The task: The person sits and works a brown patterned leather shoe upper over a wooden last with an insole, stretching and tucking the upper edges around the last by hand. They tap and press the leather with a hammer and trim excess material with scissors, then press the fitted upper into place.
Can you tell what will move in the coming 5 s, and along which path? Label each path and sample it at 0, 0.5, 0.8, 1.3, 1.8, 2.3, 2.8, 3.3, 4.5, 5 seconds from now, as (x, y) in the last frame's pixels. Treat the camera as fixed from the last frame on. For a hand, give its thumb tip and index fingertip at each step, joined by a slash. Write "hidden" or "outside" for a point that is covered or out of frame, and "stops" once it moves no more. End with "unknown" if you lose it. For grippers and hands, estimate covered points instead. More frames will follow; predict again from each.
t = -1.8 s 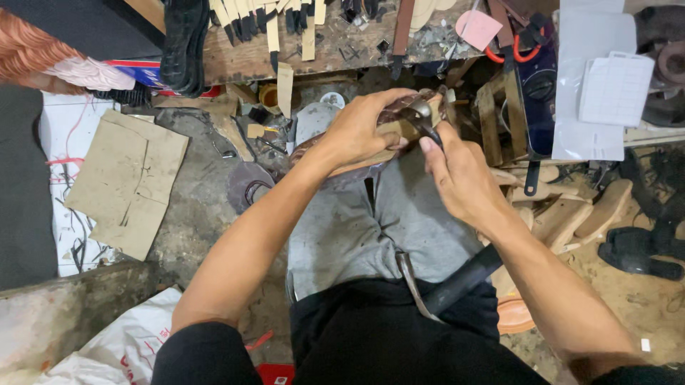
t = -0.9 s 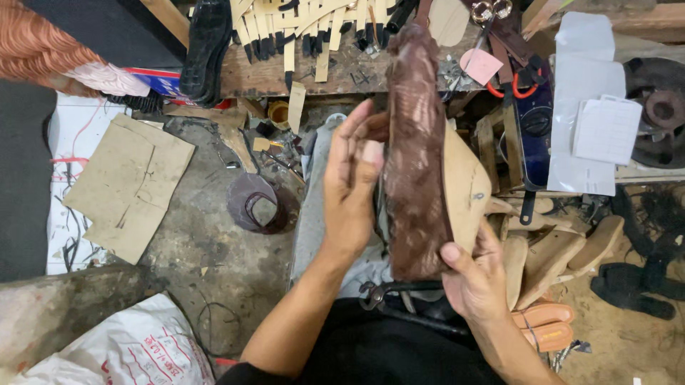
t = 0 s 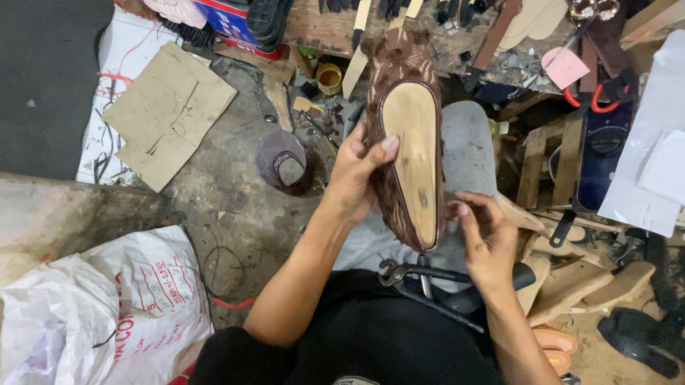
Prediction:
brown patterned shoe upper on wooden last: (407, 139) (394, 139) (393, 141) (368, 119) (370, 121) (429, 133) (439, 114) (458, 110) (432, 135) (428, 133)
black metal lasting pincers: (426, 287) (426, 287) (426, 287) (426, 287) (426, 287) (426, 287) (412, 277) (453, 271) (518, 146) (506, 137)
left hand: (392, 143)/(392, 114) (365, 109)/(386, 108) (361, 113)/(383, 108) (366, 130)/(350, 111) (370, 138)/(348, 116) (371, 131)/(366, 103) (452, 96)/(446, 51) (487, 113)/(503, 62) (467, 138)/(501, 87) (464, 135)/(494, 84)
right hand: (459, 207)/(458, 195) (449, 209)/(445, 201) (450, 206)/(448, 198) (423, 198)/(458, 186) (427, 199)/(461, 190) (461, 204)/(459, 176) (402, 291)/(409, 267) (423, 282)/(422, 268) (513, 199)/(519, 167) (503, 170)/(521, 152)

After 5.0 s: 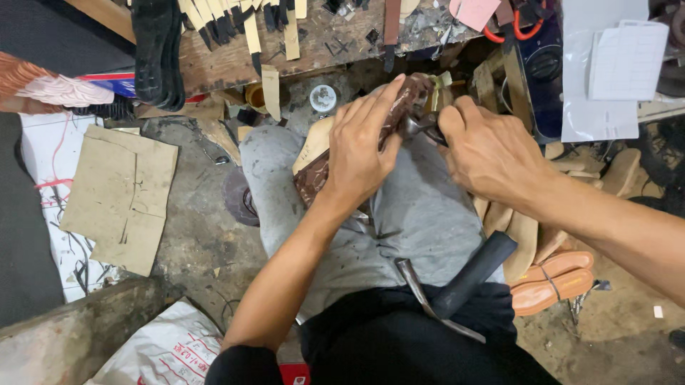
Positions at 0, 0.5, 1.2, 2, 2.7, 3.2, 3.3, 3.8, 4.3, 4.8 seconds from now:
brown patterned shoe upper on wooden last: (359, 145) (362, 139) (363, 140) (380, 135) (385, 133) (387, 138) (389, 138) (380, 146) (360, 162) (376, 170)
black metal lasting pincers: (431, 130) (435, 117) (440, 116) (437, 125) (430, 126) (425, 134) (425, 127) (434, 132) (393, 308) (393, 308)
cobbler's hammer with black handle: (467, 283) (467, 283) (467, 283) (467, 283) (467, 283) (467, 283) (467, 283) (467, 283) (474, 290) (534, 163)
left hand: (396, 132)/(401, 75) (399, 115)/(396, 71) (389, 110)/(386, 74) (404, 103)/(406, 75) (401, 99)/(407, 73) (402, 103)/(409, 77) (400, 103)/(407, 77) (403, 100)/(409, 84) (337, 100)/(350, 85) (374, 131)/(373, 100)
right hand: (449, 148)/(458, 126) (455, 140)/(460, 120) (460, 137)/(459, 118) (446, 140)/(454, 120) (443, 143)/(450, 129) (428, 150)/(442, 136) (435, 148)/(448, 131) (422, 145)/(432, 131) (495, 311)/(462, 279) (520, 205)/(528, 173)

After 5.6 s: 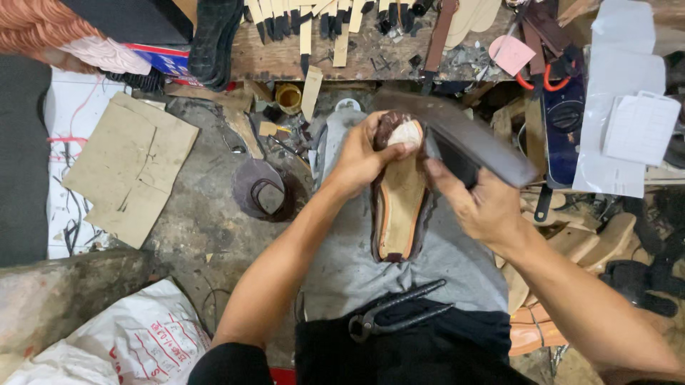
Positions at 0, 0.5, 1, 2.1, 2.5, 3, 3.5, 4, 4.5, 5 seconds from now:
brown patterned shoe upper on wooden last: (399, 187) (398, 191) (394, 194) (406, 138) (392, 155) (410, 172) (373, 100) (383, 111) (405, 137) (391, 118)
black metal lasting pincers: (396, 313) (396, 313) (396, 313) (396, 313) (396, 313) (396, 313) (386, 318) (475, 204) (463, 153) (436, 110)
cobbler's hammer with black handle: (460, 155) (432, 174) (421, 203) (472, 71) stops
left hand: (407, 148)/(405, 116) (352, 106)/(401, 115) (352, 103)/(404, 113) (350, 151)/(357, 106) (372, 205)/(370, 146) (326, 165)/(366, 115) (361, 93)/(340, 61) (383, 116)/(363, 73) (398, 140)/(411, 96) (376, 93)/(390, 58)
right hand: (436, 159)/(448, 152) (419, 192)/(434, 172) (417, 214)/(425, 192) (420, 231)/(432, 186) (382, 263)/(423, 222) (419, 270)/(437, 214) (392, 315)/(389, 293) (454, 208)/(449, 207) (468, 195)/(462, 175) (435, 143)/(451, 115)

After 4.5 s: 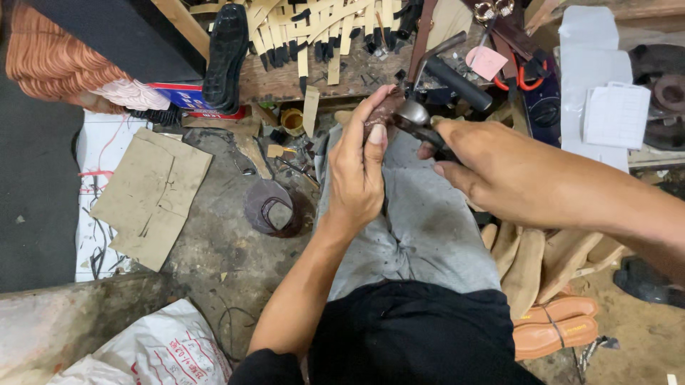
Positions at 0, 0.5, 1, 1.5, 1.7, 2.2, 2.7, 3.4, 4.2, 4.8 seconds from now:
brown patterned shoe upper on wooden last: (381, 123) (370, 110) (359, 106) (363, 103) (359, 107) (364, 105) (367, 108) (367, 124) (364, 152) (357, 159)
black metal lasting pincers: (433, 134) (406, 99) (389, 114) (398, 89) (387, 110) (398, 96) (395, 100) (395, 131) (384, 166) (378, 182)
left hand: (375, 125)/(383, 88) (354, 89)/(365, 62) (356, 86)/(362, 58) (353, 87)/(332, 26) (350, 83)/(334, 28) (353, 87)/(341, 25) (351, 95)/(348, 28) (356, 107)/(352, 45) (346, 151)/(345, 97) (341, 165)/(338, 122)
right hand: (445, 173)/(439, 157) (412, 130)/(423, 106) (393, 134)/(406, 115) (415, 117)/(424, 96) (393, 128)/(400, 108) (414, 127)/(419, 108) (412, 131)/(418, 116) (425, 159)/(406, 129) (404, 187)/(405, 173) (377, 204)/(390, 194)

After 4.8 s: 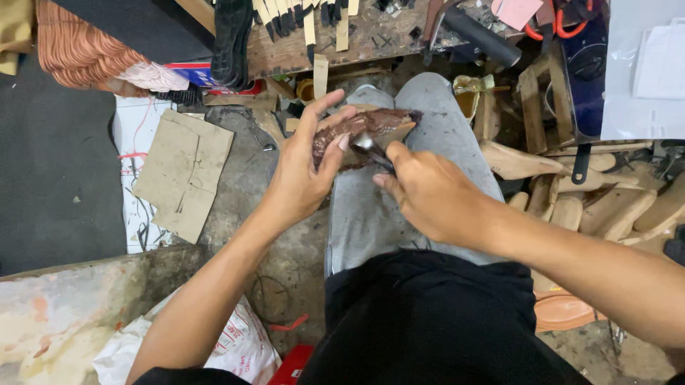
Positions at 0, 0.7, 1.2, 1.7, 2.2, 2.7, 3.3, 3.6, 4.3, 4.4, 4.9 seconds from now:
brown patterned shoe upper on wooden last: (359, 134) (361, 140) (358, 143) (353, 138) (398, 148) (407, 147) (413, 156) (414, 161) (413, 167) (416, 169) (403, 170)
black metal lasting pincers: (381, 157) (366, 177) (372, 186) (379, 254) (400, 267) stops
cobbler's hammer with black handle: (473, 32) (473, 32) (473, 32) (473, 32) (467, 25) (615, 49) (439, 107) (443, 95) (461, 135) (536, 171) (507, 284)
left hand: (343, 142)/(336, 95) (339, 158)/(344, 128) (334, 167)/(337, 135) (330, 162)/(332, 126) (410, 101)/(393, 108) (370, 64)/(421, 85) (372, 69)/(418, 85) (376, 72)/(424, 90) (384, 72)/(424, 91) (384, 74)/(423, 93) (394, 125)/(396, 108)
right hand: (382, 180)/(396, 169) (370, 191)/(380, 181) (362, 202)/(372, 197) (380, 261)/(379, 245) (473, 56)/(490, 25) (557, 120)/(556, 97) (447, 133)/(453, 113) (440, 112)/(452, 95) (461, 167)/(470, 161) (488, 185)/(492, 171) (522, 267)/(512, 254)

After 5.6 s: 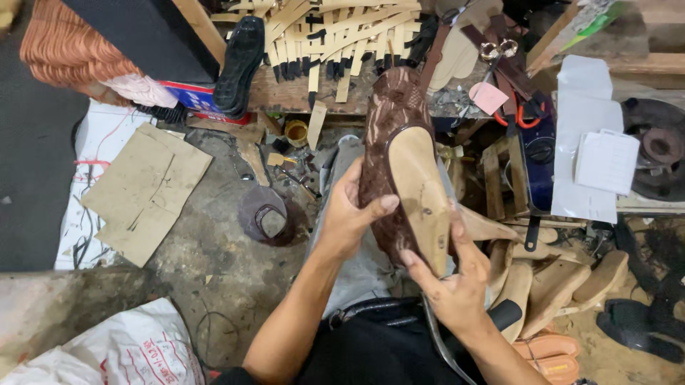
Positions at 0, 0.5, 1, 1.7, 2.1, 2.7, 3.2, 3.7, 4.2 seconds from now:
brown patterned shoe upper on wooden last: (407, 171) (385, 179) (382, 182) (392, 185) (416, 206) (411, 206) (424, 185) (396, 196) (405, 214)
left hand: (391, 195)/(387, 153) (376, 208)/(371, 163) (374, 208)/(367, 168) (384, 209)/(375, 169) (362, 168)/(378, 141) (397, 176)/(392, 148) (383, 203)/(373, 167) (380, 236)/(377, 181) (381, 245)/(383, 193)
right hand: (410, 259)/(451, 212) (421, 266)/(437, 213) (416, 266)/(419, 230) (396, 263)/(423, 222) (466, 256)/(445, 227) (452, 242)/(428, 228) (469, 249)/(489, 219) (400, 273)/(419, 244) (402, 272)/(420, 245)

